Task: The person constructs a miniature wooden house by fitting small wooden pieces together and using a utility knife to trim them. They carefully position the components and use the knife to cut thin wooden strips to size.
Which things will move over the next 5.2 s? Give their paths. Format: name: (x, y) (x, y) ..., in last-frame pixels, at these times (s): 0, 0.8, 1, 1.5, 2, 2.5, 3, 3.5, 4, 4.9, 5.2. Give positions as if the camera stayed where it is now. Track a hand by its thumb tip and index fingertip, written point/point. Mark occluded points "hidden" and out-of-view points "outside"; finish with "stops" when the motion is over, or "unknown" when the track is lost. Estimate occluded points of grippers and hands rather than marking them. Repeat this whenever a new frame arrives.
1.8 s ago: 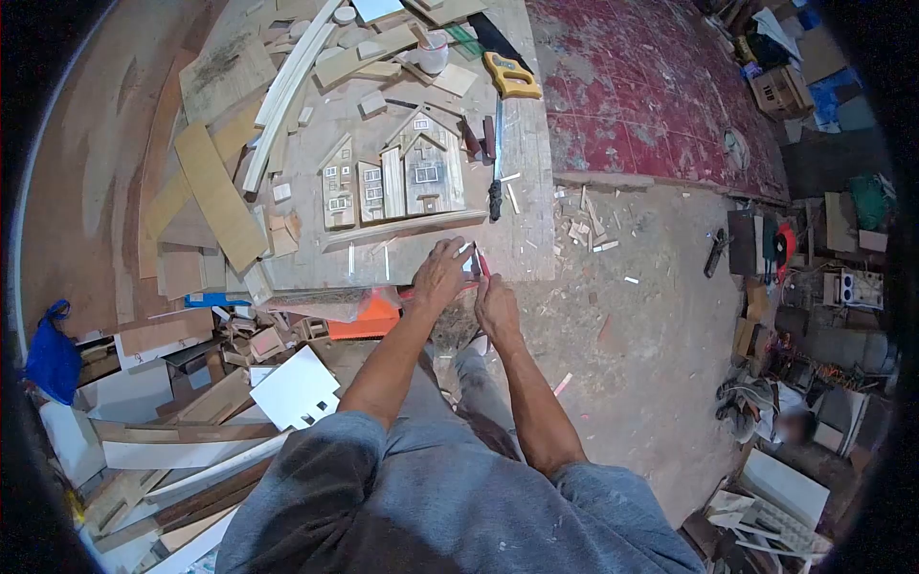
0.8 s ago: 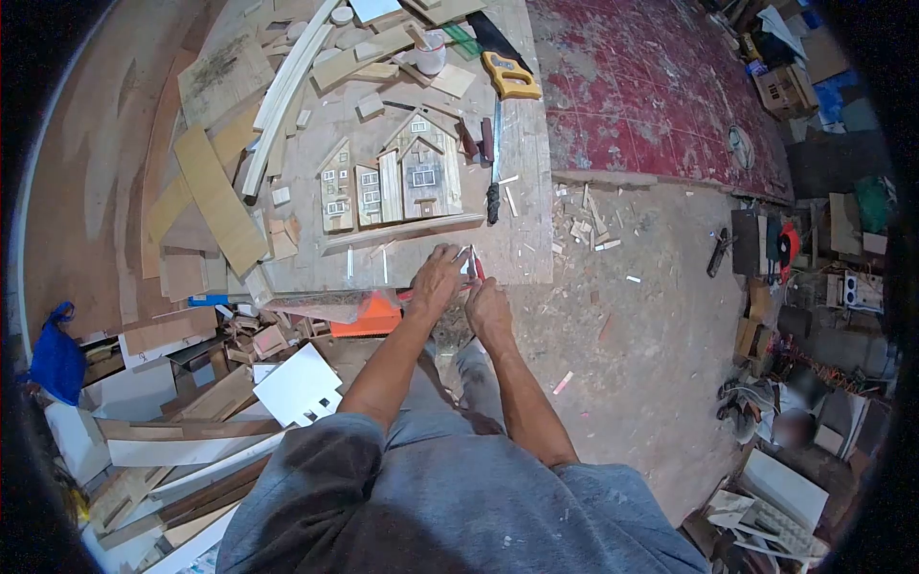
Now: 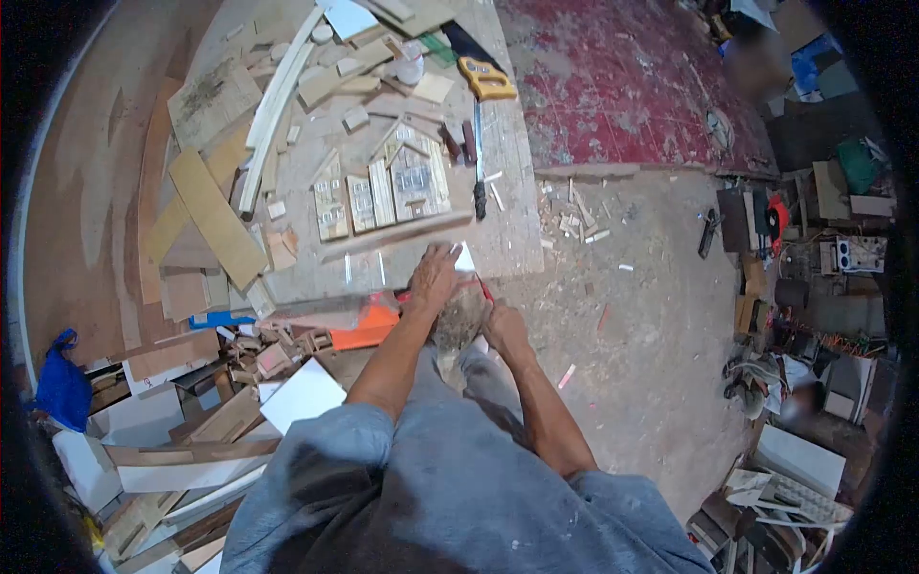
red utility knife: (485, 290) (471, 262) (471, 261) (482, 288) (492, 303) (538, 277) (497, 223) (503, 246) stops
thin white wooden strip: (469, 256) (469, 256) (469, 256) (469, 256) (469, 256) (483, 257) (435, 264) (395, 313) (388, 231) (465, 243) (456, 255)
dark red sanding block: (468, 142) (468, 142) (468, 142) (468, 142) (468, 142) (468, 142) (468, 142) (450, 134) (455, 156) (488, 169) (477, 192)
left hand: (460, 273)/(458, 247) (457, 273)/(460, 246) (458, 271)/(458, 244) (464, 273)/(459, 246) (455, 269)/(452, 243) (473, 259)/(476, 250) (443, 276)/(440, 274) (403, 317)/(401, 312) (394, 239)/(378, 226) (460, 251)/(470, 218) (451, 246)/(460, 212)
right hand: (487, 300)/(495, 311) (471, 274)/(481, 284) (469, 272)/(479, 282) (479, 297)/(488, 305) (495, 317)/(503, 323) (543, 288)/(545, 295) (495, 243)/(510, 235) (442, 139)/(458, 117) (454, 166)/(442, 144) (500, 216)/(474, 193) (499, 228)/(473, 208)

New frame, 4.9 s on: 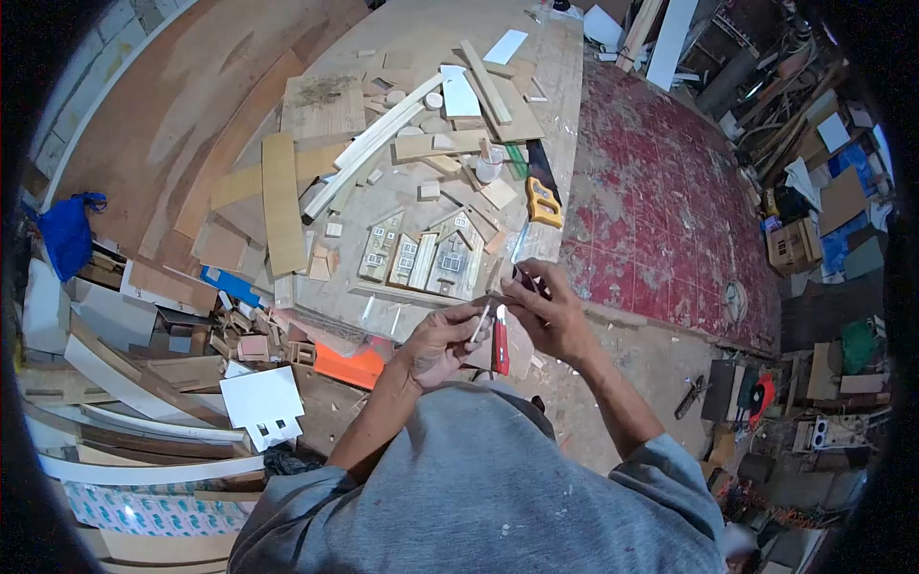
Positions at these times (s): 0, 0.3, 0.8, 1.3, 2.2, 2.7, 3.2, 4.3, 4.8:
thin white wooden strip: (480, 323) (471, 328) (472, 317) (469, 319) (463, 300) hidden hidden (470, 296) (457, 297)
dark red sanding block: (514, 281) (500, 294) (504, 280) (498, 285) (494, 285) (495, 282) (492, 272) (501, 264) (483, 280)
left hand: (473, 328)/(488, 309) (468, 322)/(483, 303) (471, 316)/(482, 296) (466, 314)/(478, 302) (467, 305)/(480, 285) (460, 309)/(477, 287) (458, 306)/(475, 289) (463, 301)/(474, 278) (454, 301)/(469, 279)
right hand: (509, 316)/(499, 294) (505, 323)/(494, 303) (505, 310)/(494, 281) (502, 316)/(490, 291) (500, 311)/(490, 288) (504, 304)/(492, 280) (504, 295)/(488, 271) (502, 286)/(502, 255) (501, 291)/(486, 265)

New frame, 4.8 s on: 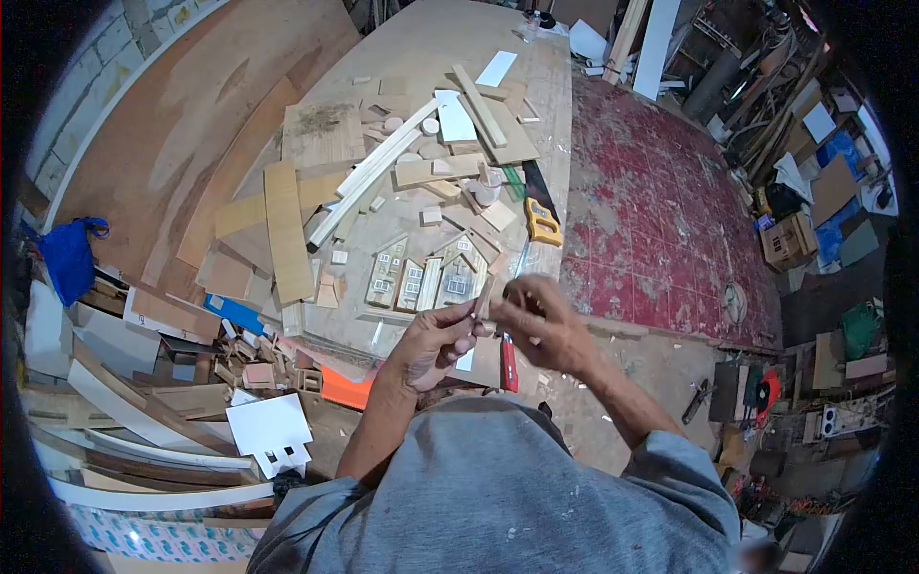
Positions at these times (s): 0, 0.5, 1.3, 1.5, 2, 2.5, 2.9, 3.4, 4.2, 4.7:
thin white wooden strip: (474, 319) (468, 318) (459, 316) (466, 303) (462, 338) (462, 321) (464, 320) (467, 314) (471, 304) (465, 301)
dark red sanding block: (495, 301) (492, 305) (534, 283) (518, 298) (481, 313) (488, 297) (492, 292) (478, 305) (518, 244) (497, 290)
left hand: (469, 323)/(481, 301) (468, 319)/(481, 300) (460, 316)/(463, 299) (466, 320)/(467, 294) (464, 340)/(475, 311) (459, 333)/(470, 304) (461, 329)/(469, 298) (466, 325)/(477, 302) (464, 324)/(471, 302) (459, 320)/(464, 310)
right hand: (512, 310)/(499, 287) (512, 314)/(493, 291) (537, 296)/(544, 265) (521, 314)/(529, 282) (493, 332)/(482, 309) (500, 320)/(490, 293) (503, 315)/(489, 298) (494, 327)/(474, 310) (519, 274)/(515, 247) (502, 308)/(494, 281)

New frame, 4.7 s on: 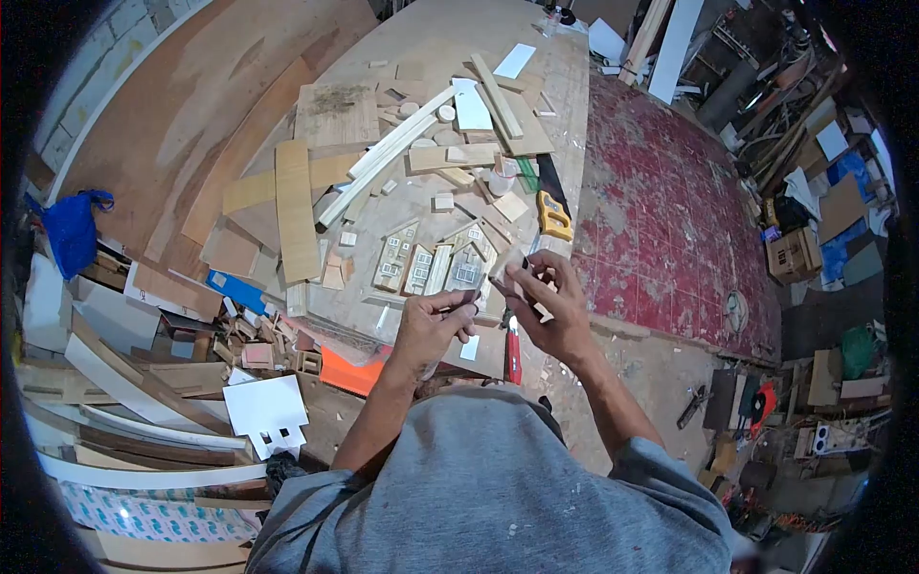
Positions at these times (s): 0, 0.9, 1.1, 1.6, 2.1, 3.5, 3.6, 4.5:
dark red sanding block: (514, 278) (500, 286) (493, 294) (495, 278) (517, 257) (500, 305) (501, 302) (494, 285)
right hand: (518, 297)/(512, 269) (503, 316)/(485, 292) (506, 313)/(483, 290) (506, 296)/(487, 269) (519, 282)/(511, 258) (507, 330)/(478, 282) (505, 331)/(478, 283) (498, 300)/(484, 280)

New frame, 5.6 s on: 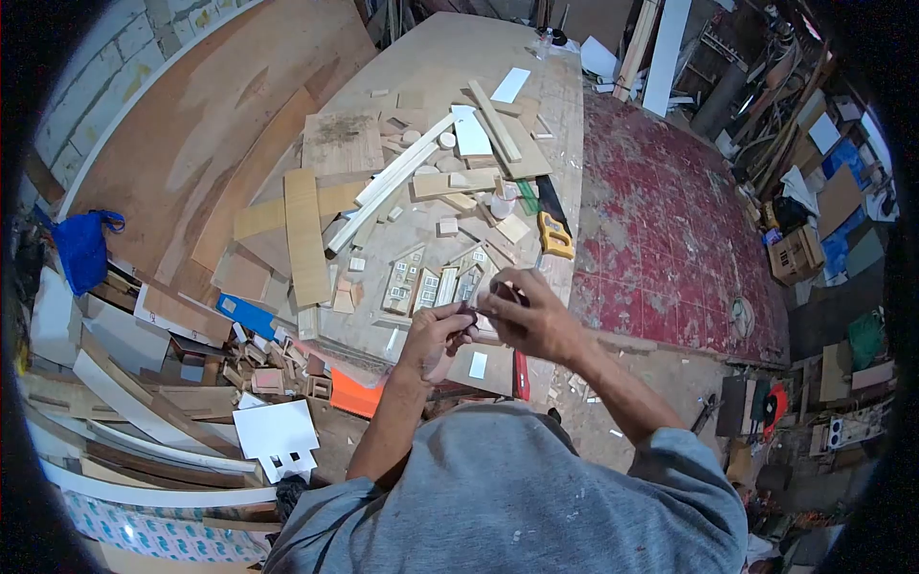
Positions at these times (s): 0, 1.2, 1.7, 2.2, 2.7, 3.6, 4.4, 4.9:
thin white wooden strip: (471, 306) (462, 295) (456, 302) (462, 305) (469, 301) (462, 287) (475, 300) (481, 304)
dark red sanding block: (495, 296) (496, 272) (480, 290) (504, 262) (508, 319) (512, 331) (508, 318) (521, 287)
left hand: (470, 315)/(477, 304) (456, 309)/(465, 301) (452, 310)/(460, 299) (457, 314)/(463, 301) (466, 311)/(458, 294) (446, 286)/(450, 276) (468, 301)/(475, 301) (477, 309)/(480, 305)
right hand: (499, 317)/(482, 299) (499, 298)/(487, 270) (487, 307)/(469, 284) (506, 286)/(491, 266) (506, 339)/(481, 293) (509, 353)/(486, 305) (509, 336)/(487, 276) (519, 310)/(516, 279)

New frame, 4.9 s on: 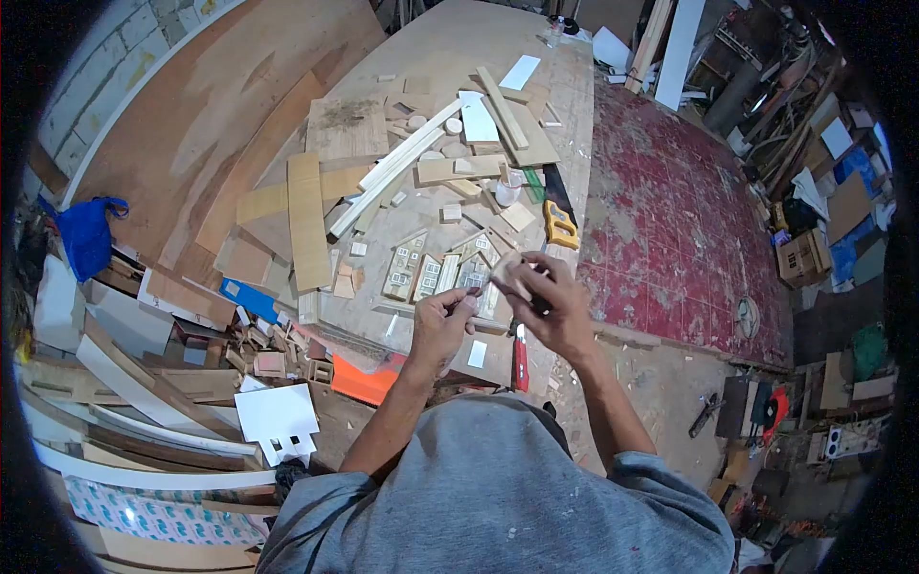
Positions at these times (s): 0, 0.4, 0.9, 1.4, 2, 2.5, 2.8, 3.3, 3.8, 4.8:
dark red sanding block: (518, 277) (509, 286) (504, 288) (537, 248) (504, 263) (485, 274) (494, 257) (497, 264) (492, 268) (518, 241)
left hand: (474, 298)/(478, 294) (480, 301)/(486, 294) (478, 295)/(485, 285) (473, 294)/(478, 285) (469, 296)/(476, 286) (469, 293)/(474, 282) (468, 292)/(473, 279) (470, 294)/(477, 282) (465, 298)/(475, 284) (456, 301)/(468, 284)
right hand: (516, 301)/(513, 269) (505, 304)/(500, 281) (500, 310)/(491, 289) (526, 269)/(522, 249) (494, 287)/(488, 267) (485, 298)/(476, 279) (493, 279)/(485, 258) (495, 298)/(483, 278) (495, 287)/(484, 268) (514, 268)/(507, 251)

